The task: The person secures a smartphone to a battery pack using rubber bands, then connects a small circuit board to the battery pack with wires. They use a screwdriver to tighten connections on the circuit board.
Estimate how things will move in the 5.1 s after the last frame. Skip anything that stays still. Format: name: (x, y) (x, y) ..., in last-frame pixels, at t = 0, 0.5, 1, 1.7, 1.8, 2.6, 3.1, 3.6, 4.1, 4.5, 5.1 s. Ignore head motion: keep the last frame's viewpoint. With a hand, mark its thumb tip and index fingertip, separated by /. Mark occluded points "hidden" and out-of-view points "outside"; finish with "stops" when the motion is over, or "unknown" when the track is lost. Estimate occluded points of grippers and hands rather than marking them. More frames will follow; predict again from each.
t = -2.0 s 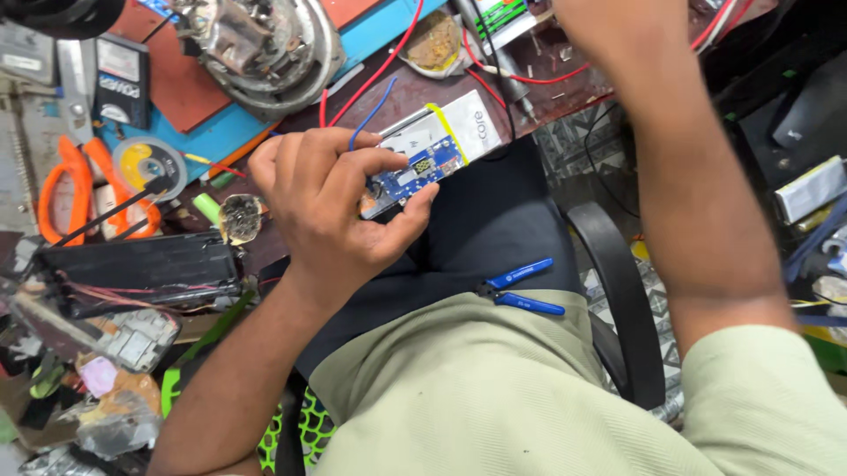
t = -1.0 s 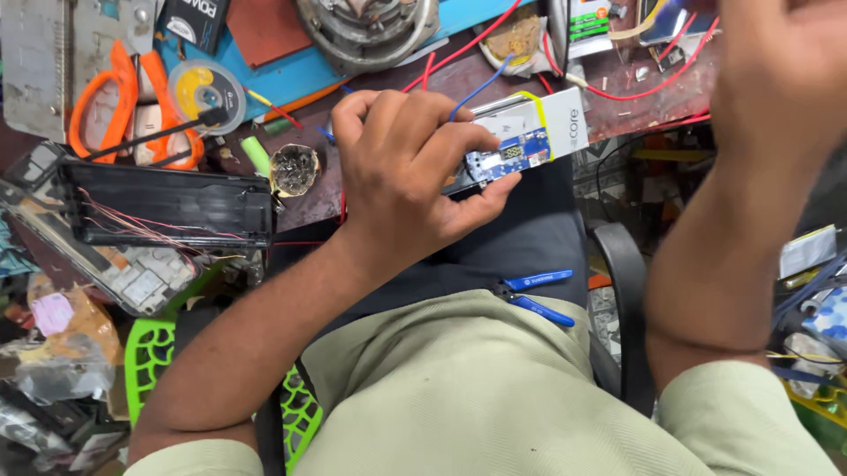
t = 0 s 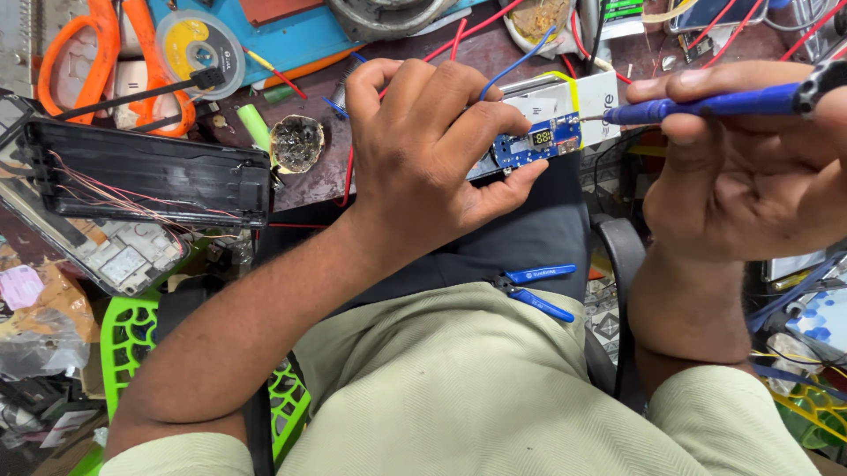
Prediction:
blue precision screwdriver: (715, 104) (683, 110) (727, 75) (667, 97) (641, 109) (643, 85) (633, 113) (626, 119) (631, 119) (786, 22) (724, 113)
right hand: (685, 105)/(810, 86) (626, 109)/(713, 88) (754, 65)/(745, 56) (629, 109)/(645, 85) (610, 118)/(636, 103) (586, 127)/(590, 102) (587, 124)/(601, 112) (580, 125)/(620, 112) (580, 130)/(626, 111) (682, 66)/(700, 78) (740, 134)/(794, 108)

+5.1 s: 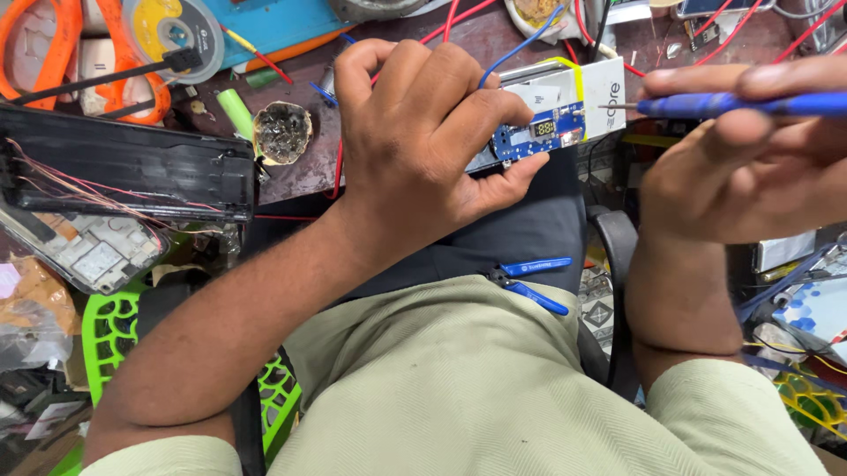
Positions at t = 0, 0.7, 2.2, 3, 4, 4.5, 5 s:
right hand: (752, 128)/(807, 100) (716, 132)/(794, 104) (620, 104)/(683, 81) (628, 109)/(660, 91) (650, 114)/(641, 110) (636, 104)/(692, 82) (638, 100)/(747, 67)

